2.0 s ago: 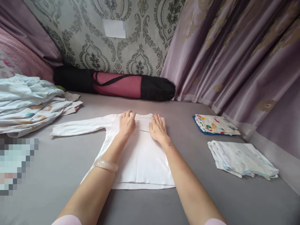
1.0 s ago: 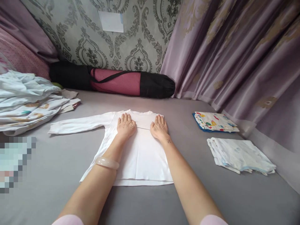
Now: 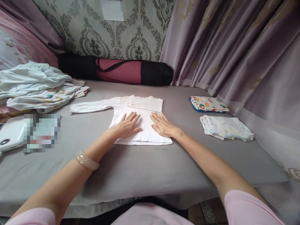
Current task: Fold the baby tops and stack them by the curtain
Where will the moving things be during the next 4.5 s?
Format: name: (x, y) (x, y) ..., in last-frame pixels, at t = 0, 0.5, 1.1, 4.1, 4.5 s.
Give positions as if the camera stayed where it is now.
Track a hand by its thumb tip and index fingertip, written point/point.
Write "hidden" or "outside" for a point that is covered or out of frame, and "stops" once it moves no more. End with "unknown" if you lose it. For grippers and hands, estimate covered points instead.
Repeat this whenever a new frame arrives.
left hand: (142, 129)/(140, 116) (135, 141)/(140, 133) (85, 103)/(71, 104) (121, 108)/(122, 105) (121, 104)/(125, 99)
right hand: (152, 126)/(150, 116) (158, 147)/(150, 137) (157, 147)/(148, 146) (153, 90)/(143, 95) unknown

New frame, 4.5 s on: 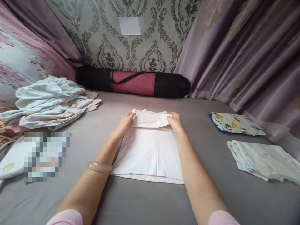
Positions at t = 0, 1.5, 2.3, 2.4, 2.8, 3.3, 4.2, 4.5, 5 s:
left hand: (132, 121)/(137, 115) (139, 119)/(143, 115) (143, 119)/(137, 113) (142, 119)/(137, 113) (143, 124)/(140, 117) (131, 151)/(132, 135) (105, 183)/(114, 169) (110, 170)/(118, 159) (112, 175)/(121, 170)

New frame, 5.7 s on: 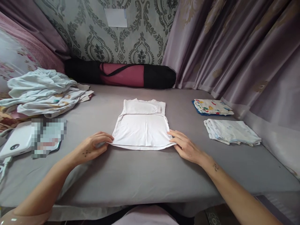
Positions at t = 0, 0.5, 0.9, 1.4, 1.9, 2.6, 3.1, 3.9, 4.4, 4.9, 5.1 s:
white long-sleeved baby top: (143, 124) (145, 115) (145, 110) stops
left hand: (109, 145)/(113, 144) (113, 114)/(113, 115) (122, 99)/(124, 98) (125, 100)/(125, 99) (125, 101)/(124, 104) (141, 109)/(142, 104) (140, 109)/(135, 103) (128, 109)/(125, 105) (125, 114)/(124, 109) stops
right hand: (176, 143)/(169, 144) (174, 120)/(173, 120) (169, 103)/(168, 103) (165, 102)/(166, 104) (166, 104)/(167, 106) (142, 109)/(142, 104) (144, 109)/(146, 104) (158, 107)/(160, 104) (156, 109)/(159, 105) (148, 109)/(149, 104) (146, 108)/(148, 104)

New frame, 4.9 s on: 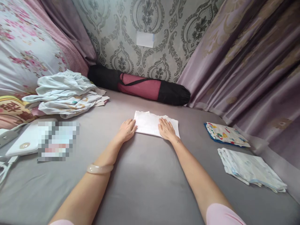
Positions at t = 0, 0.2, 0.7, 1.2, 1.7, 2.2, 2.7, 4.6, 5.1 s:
white long-sleeved baby top: (153, 125) (153, 125) (153, 125) (153, 125) (153, 125) (153, 125) (153, 125) (156, 126) (165, 115)
left hand: (136, 126)/(136, 121) (136, 126)/(136, 122) (136, 126)/(135, 122) (135, 125)/(136, 123) (129, 121)/(132, 118) (131, 119)/(133, 118) (136, 123)/(136, 120) (143, 115)/(141, 114) (146, 102)/(141, 99)
right hand: (159, 125)/(160, 120) (158, 124)/(159, 119) (148, 123)/(150, 117) (141, 121)/(143, 115) (133, 119)/(136, 113) (137, 118)/(139, 113) (150, 120)/(152, 115) (176, 122)/(173, 119) (185, 115)/(184, 112)

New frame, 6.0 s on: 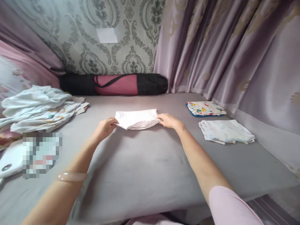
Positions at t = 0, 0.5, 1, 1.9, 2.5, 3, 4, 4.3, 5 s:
white long-sleeved baby top: (137, 119) (137, 126) stops
left hand: (116, 125)/(119, 125) (113, 135)/(117, 133) (117, 137)/(119, 134) (116, 137)/(119, 133) (115, 137)/(118, 132) (114, 137)/(118, 132) (106, 133)/(108, 127) (115, 136)/(119, 129) (121, 138)/(123, 135)
right hand: (161, 122)/(157, 122) (166, 132)/(160, 132) (147, 125)/(149, 117) (133, 124)/(135, 117) (122, 124)/(125, 118) (118, 123)/(120, 118) (111, 127)/(115, 120) (124, 130)/(128, 122) (149, 133)/(150, 124)

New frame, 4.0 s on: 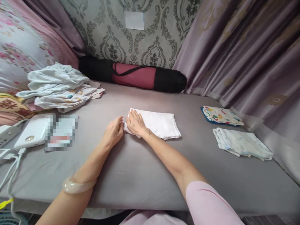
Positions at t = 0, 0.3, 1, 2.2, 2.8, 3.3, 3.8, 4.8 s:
white long-sleeved baby top: (152, 124) (152, 124) (152, 124) (153, 125) (169, 121) (230, 119) (228, 114) (219, 116)
left hand: (123, 123)/(124, 118) (131, 127)/(135, 122) (136, 130)/(137, 128) (136, 119)/(130, 120) unknown
right hand: (127, 118)/(130, 112) (139, 123)/(143, 116) (163, 130)/(164, 122) (172, 124)/(172, 125) (186, 122)/(186, 120) (250, 119)/(242, 116) (252, 116)/(243, 109) (226, 109)/(226, 109)

